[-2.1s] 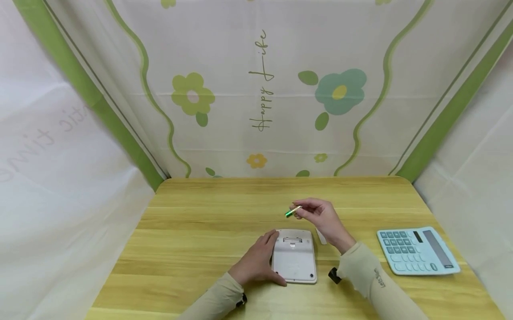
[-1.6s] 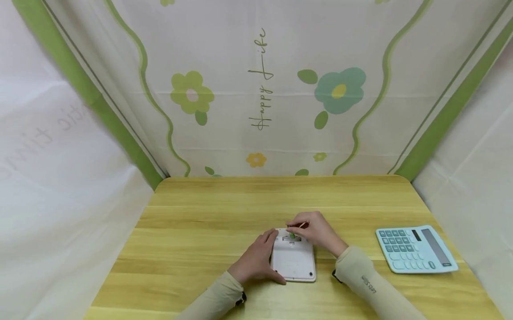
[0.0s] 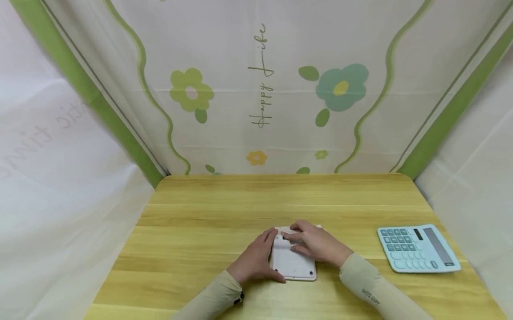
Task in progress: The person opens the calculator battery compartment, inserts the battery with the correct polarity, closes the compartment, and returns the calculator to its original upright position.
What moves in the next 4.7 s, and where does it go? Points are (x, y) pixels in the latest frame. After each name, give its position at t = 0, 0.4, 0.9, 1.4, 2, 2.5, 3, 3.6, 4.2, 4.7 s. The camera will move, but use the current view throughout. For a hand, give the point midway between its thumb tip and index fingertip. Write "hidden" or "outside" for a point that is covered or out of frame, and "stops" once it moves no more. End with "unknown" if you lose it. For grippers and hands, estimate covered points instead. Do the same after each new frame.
small white battery cover: (321, 234) (321, 234) (321, 234) (321, 234) (320, 230) (315, 223) (307, 217) (309, 221) (299, 224) (294, 231)
right hand: (287, 243) (288, 243) (298, 243) (320, 225) (323, 235) (317, 224) (308, 219) (312, 223) (301, 226) (291, 234)

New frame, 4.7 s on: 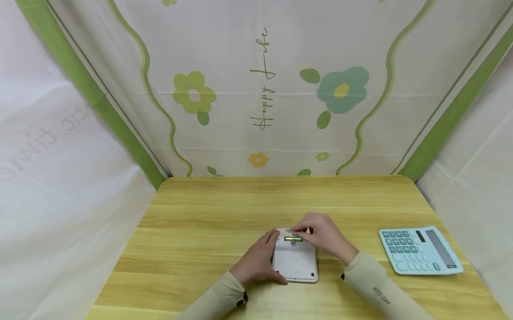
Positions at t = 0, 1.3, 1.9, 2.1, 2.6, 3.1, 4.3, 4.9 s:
left hand: (284, 258) (284, 257) (284, 257) (284, 258) (284, 258) (284, 258) (284, 254) (298, 249)
right hand: (293, 236) (291, 245) (292, 247) (293, 249) (293, 249) (300, 247) (303, 244) (301, 239)

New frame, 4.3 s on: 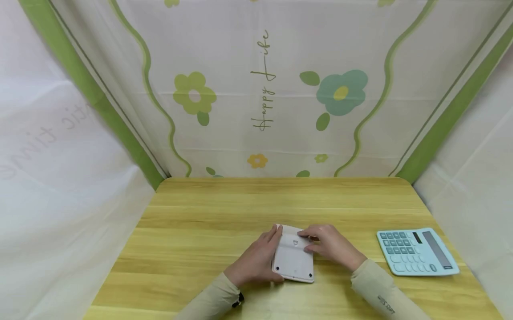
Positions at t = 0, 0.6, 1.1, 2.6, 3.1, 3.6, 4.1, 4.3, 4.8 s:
pale pink calculator: (293, 254) (297, 249) (303, 248) (297, 252) (305, 241) (323, 222) (352, 216) (358, 215) (369, 215)
left hand: (282, 255) (297, 250) (310, 258) (294, 266) (292, 251) (310, 253) (336, 250) (345, 251) (354, 249)
right hand: (302, 245) (300, 240) (308, 232) (314, 242) (323, 234) (347, 219) (378, 213) (385, 214) (398, 215)

